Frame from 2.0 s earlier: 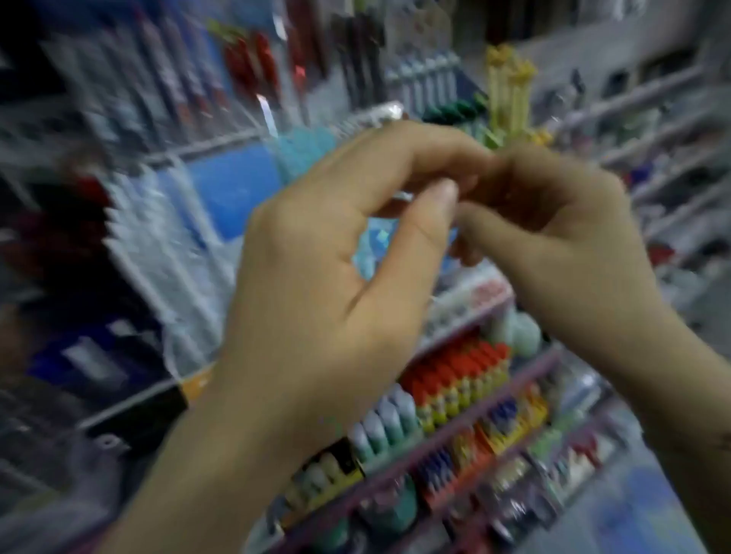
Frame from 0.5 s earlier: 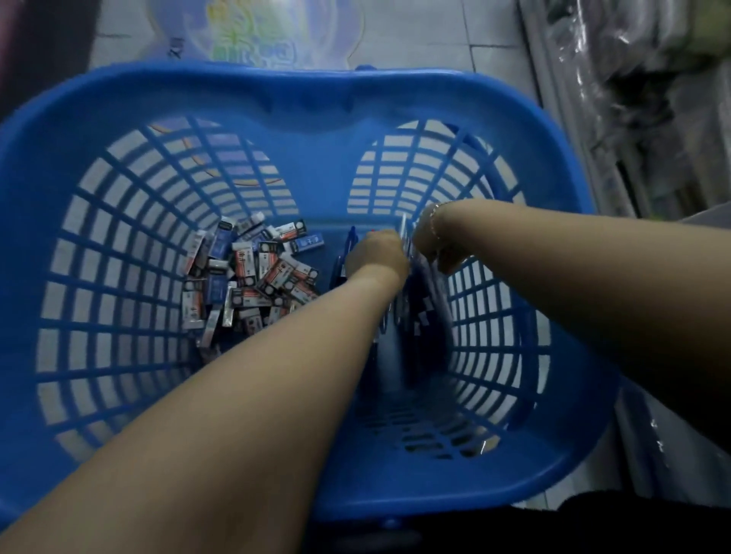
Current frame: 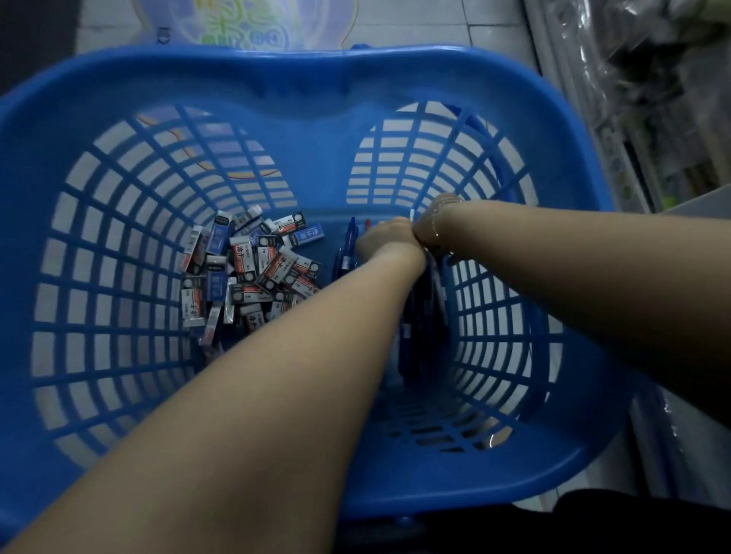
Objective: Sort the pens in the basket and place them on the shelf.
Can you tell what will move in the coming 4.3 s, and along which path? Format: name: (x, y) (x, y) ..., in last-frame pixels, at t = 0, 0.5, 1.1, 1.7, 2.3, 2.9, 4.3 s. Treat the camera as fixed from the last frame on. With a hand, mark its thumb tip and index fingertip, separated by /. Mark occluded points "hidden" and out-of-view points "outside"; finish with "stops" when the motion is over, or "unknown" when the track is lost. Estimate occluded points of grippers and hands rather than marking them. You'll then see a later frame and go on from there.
bunch of white pens: hidden (393, 261) (350, 295) (347, 281) (309, 273) (306, 255) (286, 271)

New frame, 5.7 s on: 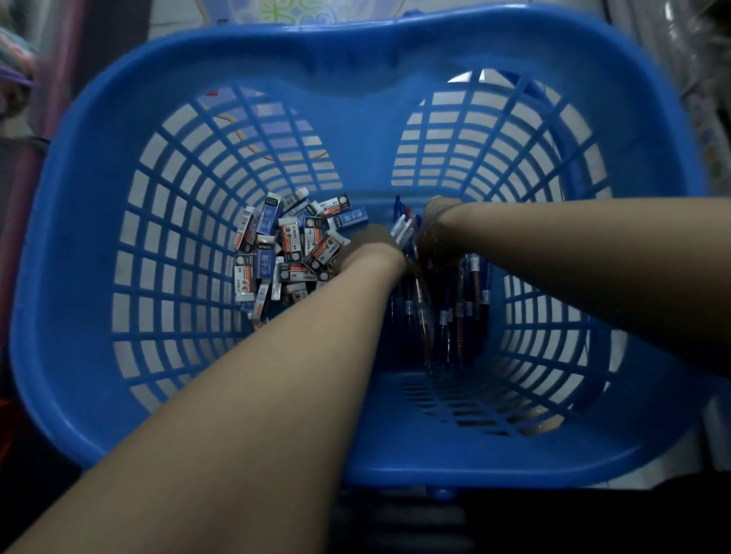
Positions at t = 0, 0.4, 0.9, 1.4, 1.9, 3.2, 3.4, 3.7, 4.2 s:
bunch of white pens: (388, 246) (393, 247) (356, 239) (340, 242) (353, 241) hidden hidden hidden hidden
left hand: (407, 262)/(388, 254) (414, 262)/(396, 257) (392, 253)/(368, 256) (386, 244)/(363, 250) (397, 245)/(381, 255) unknown
right hand: (429, 265)/(436, 263) (439, 217)/(442, 234) unknown

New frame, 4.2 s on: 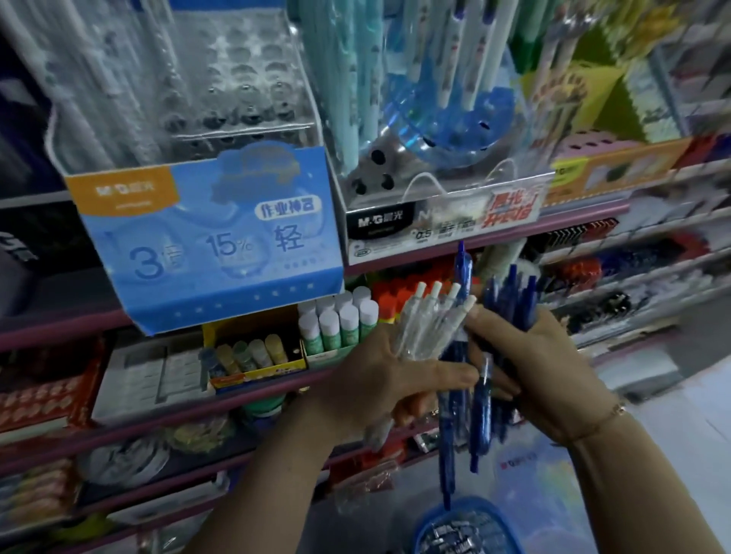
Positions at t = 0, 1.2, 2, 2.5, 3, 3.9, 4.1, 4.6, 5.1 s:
bunch of white pens: (413, 354) (59, 181) (171, 302) (133, 267) (27, 108) hidden hidden outside hidden
bunch of blue pens: (503, 354) (508, 222) (350, 70) (375, 48) outside outside outside outside outside
left hand: (475, 374)/(453, 400) (216, 49)/(261, 77) (194, 147)/(229, 169) (239, 108)/(264, 183) outside/(203, 96) unknown
right hand: (467, 311)/(476, 334) (455, 289)/(497, 260) (193, 35)/(185, 24) outside unknown

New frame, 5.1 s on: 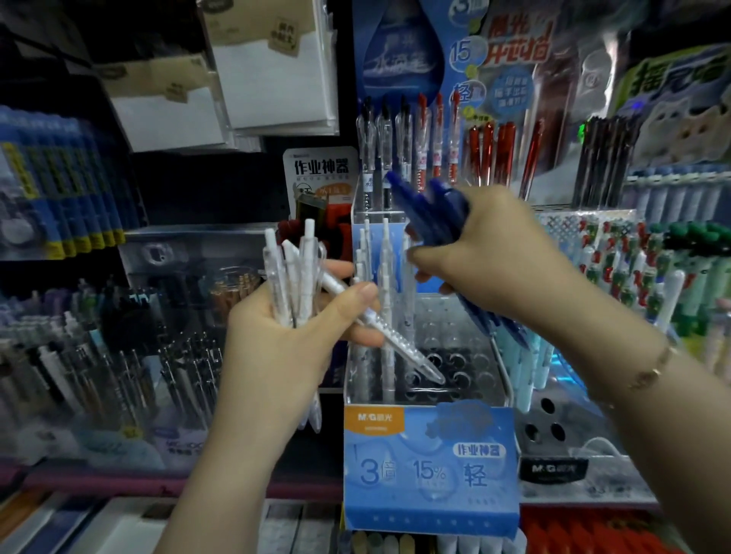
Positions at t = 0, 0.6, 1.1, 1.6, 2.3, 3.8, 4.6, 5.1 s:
bunch of white pens: (297, 320) (326, 283) (364, 209) (383, 246) (411, 401) (273, 356) (338, 302) (412, 86)
bunch of blue pens: (457, 251) (491, 328) (479, 274) (509, 290) (558, 345) (474, 294) (542, 392) (612, 262)
white pen: (371, 318) (419, 313) (416, 291) (415, 321) hidden hidden hidden hidden
white pen: hidden hidden hidden hidden hidden (342, 371) (417, 334) (458, 183)
left hand: (371, 283)/(362, 267) (400, 243)/(395, 241) (422, 221)/(408, 224) (424, 278)/(395, 279) (497, 349)/(521, 401) (337, 332)/(351, 355) (435, 288)/(421, 294) (473, 131)/(455, 127)
right hand: (412, 250)/(416, 236) (416, 333)/(434, 324) (411, 275)/(417, 261) (439, 279)/(448, 273) (463, 336)/(483, 343) (418, 284)/(428, 281) (457, 412)/(457, 386) (532, 233)/(531, 233)

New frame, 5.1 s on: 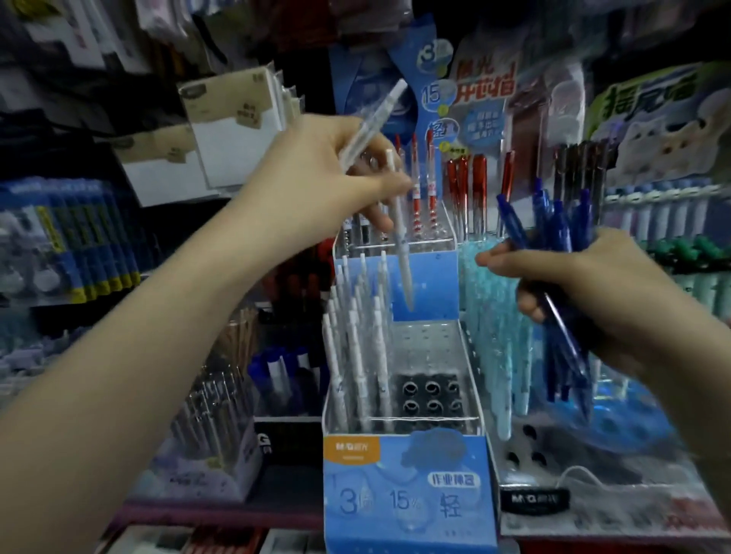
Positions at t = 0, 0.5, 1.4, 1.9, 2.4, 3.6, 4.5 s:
bunch of white pens: (356, 146) (380, 215) hidden hidden hidden hidden hidden
bunch of blue pens: (560, 291) (522, 300) (483, 287) (512, 287) (489, 311) (512, 236) (618, 292)
white pen: (400, 228) (398, 274) (408, 288) hidden hidden hidden hidden
white pen: hidden hidden (415, 199) (409, 278) (410, 304) stops
blue pen: hidden hidden hidden hidden hidden (426, 291) (439, 298)
left hand: (414, 180)/(400, 176) (407, 244)/(390, 240) (445, 145)/(459, 171) (430, 257)/(425, 241) (447, 216)/(451, 225) (444, 269)/(432, 251) (474, 211)/(461, 205)
right hand: (483, 266)/(487, 265) (460, 275)/(466, 275) (410, 259)/(415, 270) (456, 250)/(457, 245) (439, 275)/(425, 271) (458, 191)/(477, 206) (537, 225)/(531, 227)

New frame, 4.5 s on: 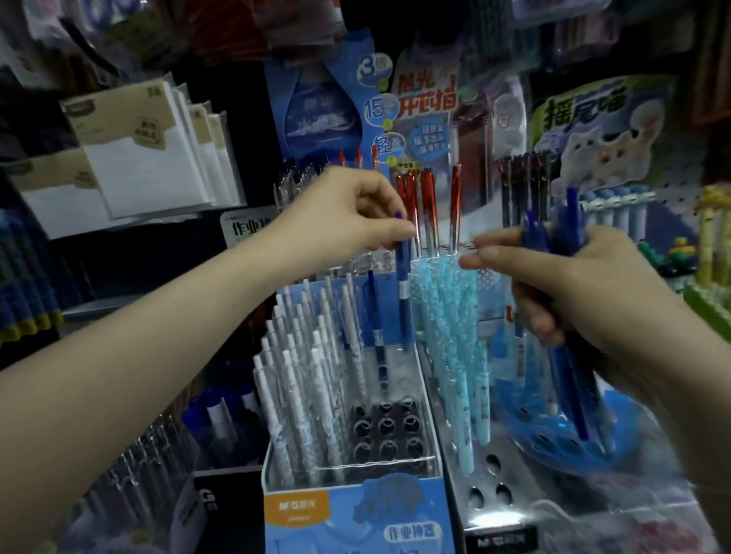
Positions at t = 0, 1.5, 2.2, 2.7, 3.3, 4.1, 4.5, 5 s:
bunch of blue pens: (565, 314) (479, 446) (508, 377) (535, 320) (523, 345) (454, 350) (488, 310) (475, 260)
blue pen: (404, 283) hidden (396, 335) stops
blue pen: hidden (442, 436) (404, 356) (379, 266) (380, 338) hidden hidden (381, 358)
blue pen: hidden hidden hidden hidden hidden (436, 362) (385, 282) (397, 272)
left hand: (418, 231)/(404, 225) (429, 340)/(431, 332) (416, 416)/(403, 351) (406, 284)/(413, 200) (400, 311)/(390, 305) (450, 371)/(442, 335) (403, 313)/(395, 309) (417, 281)/(426, 215)
right hand: (479, 245)/(475, 247) (419, 422)/(415, 384) (407, 308)/(438, 331) (472, 226)/(489, 264) (460, 259)/(475, 297) (422, 235)/(447, 296) (405, 211)/(409, 237) (388, 241)/(405, 237)

